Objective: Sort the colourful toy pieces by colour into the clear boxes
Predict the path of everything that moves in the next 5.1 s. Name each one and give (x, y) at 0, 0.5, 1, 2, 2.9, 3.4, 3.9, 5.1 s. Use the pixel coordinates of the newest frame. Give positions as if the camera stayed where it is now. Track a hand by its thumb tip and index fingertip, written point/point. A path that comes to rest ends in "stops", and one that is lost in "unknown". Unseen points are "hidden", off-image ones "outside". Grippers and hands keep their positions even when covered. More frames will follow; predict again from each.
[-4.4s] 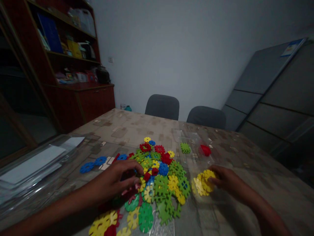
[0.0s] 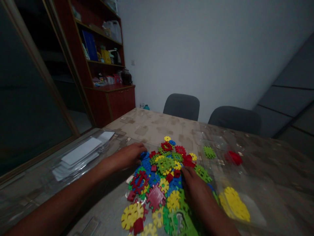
blue snowflake discs: hidden hidden hidden (171, 188) (176, 184) (233, 145) (210, 129) (199, 138)
left hand: (139, 163)/(146, 159) (144, 160)/(148, 162) (149, 163)/(143, 161) (162, 184)/(162, 178) (160, 193)/(166, 189) (161, 184)/(169, 183) (161, 183)/(168, 183) (137, 181)/(144, 169)
right hand: (189, 184)/(179, 170) (185, 176)/(179, 175) (180, 182)/(180, 187) (177, 188)/(177, 187) (180, 181)/(183, 186) (235, 144)/(235, 147) (209, 127)/(210, 126) (183, 207)/(178, 206)

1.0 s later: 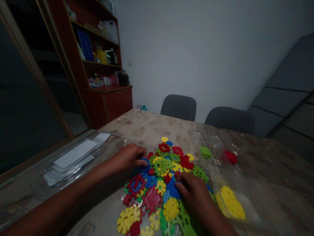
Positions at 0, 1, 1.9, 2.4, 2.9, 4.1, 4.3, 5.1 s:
blue snowflake discs: hidden (168, 189) (173, 185) (229, 145) (207, 129) (196, 139) stops
left hand: (146, 165)/(140, 163) (159, 185)/(159, 179) (158, 195)/(163, 190) (158, 186)/(166, 184) (158, 185)/(166, 184) (134, 183)/(142, 171) (138, 174)/(142, 168) (143, 180)/(145, 178)
right hand: (177, 183)/(177, 188) (174, 189)/(174, 188) (177, 182)/(180, 187) (230, 144)/(230, 147) (205, 127)/(207, 126) (180, 208)/(176, 208) (173, 203)/(172, 189) (172, 200)/(171, 191)

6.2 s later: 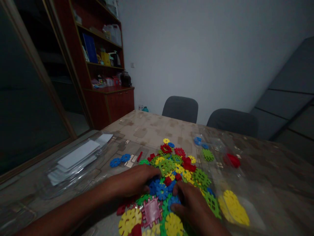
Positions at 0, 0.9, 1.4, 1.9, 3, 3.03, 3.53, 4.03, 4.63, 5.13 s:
blue flower-shaped disc: (161, 191) (153, 178) (162, 186) (198, 144) (199, 138) stops
blue flower-shaped disc: (175, 203) (163, 197) (165, 188) (199, 145) (201, 140) stops
red toothed square piece: (152, 212) (152, 212) (152, 212) (152, 212) (152, 212) (152, 212) (152, 212) (149, 214) (161, 196) (161, 199)
left hand: (147, 194)/(158, 185) (148, 182)/(150, 177) (159, 195)/(158, 182) (162, 176)/(162, 172) (155, 177)/(162, 162) (158, 177)/(165, 160) (157, 180)/(166, 173) (138, 189)/(149, 177) (142, 183)/(142, 184) (151, 169)/(150, 170)
right hand: (178, 209)/(174, 197) (169, 202)/(163, 189) (166, 189)/(168, 184) (198, 144)/(197, 143) (183, 235)/(173, 218) (183, 235)/(173, 218) (187, 233)/(178, 218) (159, 226)/(153, 211) (166, 200)/(159, 197) (171, 197)/(162, 185)

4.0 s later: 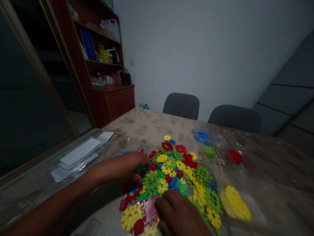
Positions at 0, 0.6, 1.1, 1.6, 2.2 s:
red toothed square piece: (151, 210) (162, 192) (163, 195) (164, 194) (157, 197)
left hand: (139, 185)/(150, 174) (143, 179)/(143, 180) (152, 166)/(151, 167) (141, 169)/(146, 165) (145, 172)/(148, 169)
right hand: (161, 220)/(155, 207) (168, 196)/(161, 193) (172, 193)/(163, 181) (164, 203)/(164, 179) (156, 213)/(156, 185)

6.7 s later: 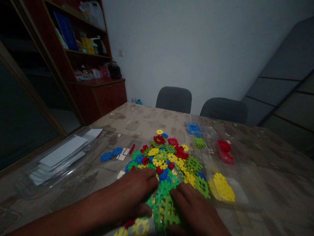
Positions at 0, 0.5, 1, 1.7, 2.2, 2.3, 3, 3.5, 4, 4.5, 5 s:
solid green toothed square piece: hidden (185, 220) (179, 221) (181, 199) (159, 193) (159, 193) (160, 194) (161, 195) (163, 197) (179, 210) (178, 216)
green lattice square piece: (166, 211) (166, 218) (161, 199) (161, 193) (152, 191) hidden hidden hidden hidden hidden hidden
left hand: (151, 217)/(159, 194) outside/(168, 205) (154, 222)/(165, 191) (149, 211)/(164, 183) (144, 192)/(157, 171) (148, 200)/(161, 174) (151, 211)/(164, 183) (153, 211)/(164, 183) (155, 213)/(162, 189) (160, 205)/(164, 193) outside/(180, 200)
right hand: (172, 229)/(167, 199) (208, 221)/(199, 212) (182, 231)/(177, 209) (189, 217)/(180, 187) (166, 209)/(161, 184) (166, 209)/(161, 182) (177, 218)/(172, 197) (175, 217)/(168, 188) (168, 216)/(160, 181) (199, 225)/(178, 194) (194, 230)/(178, 199)

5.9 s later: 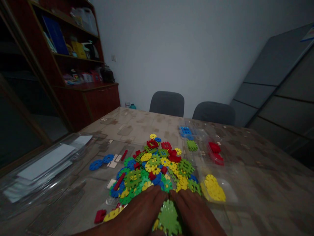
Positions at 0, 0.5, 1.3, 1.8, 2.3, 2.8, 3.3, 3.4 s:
solid green toothed square piece: (169, 218) (170, 216) (194, 148) (194, 154) stops
left hand: outside/(169, 199) outside/(165, 204) (156, 207)/(163, 193) (152, 197)/(160, 186) (147, 180)/(152, 176) (137, 175)/(144, 169) (126, 189)/(140, 181) (128, 192)/(139, 183)
right hand: (173, 218)/(168, 195) (174, 215)/(166, 203) (200, 155)/(195, 148) (203, 147)/(197, 152) (191, 179)/(178, 170) (184, 189)/(171, 184) (177, 201)/(167, 194) (167, 206)/(163, 196)

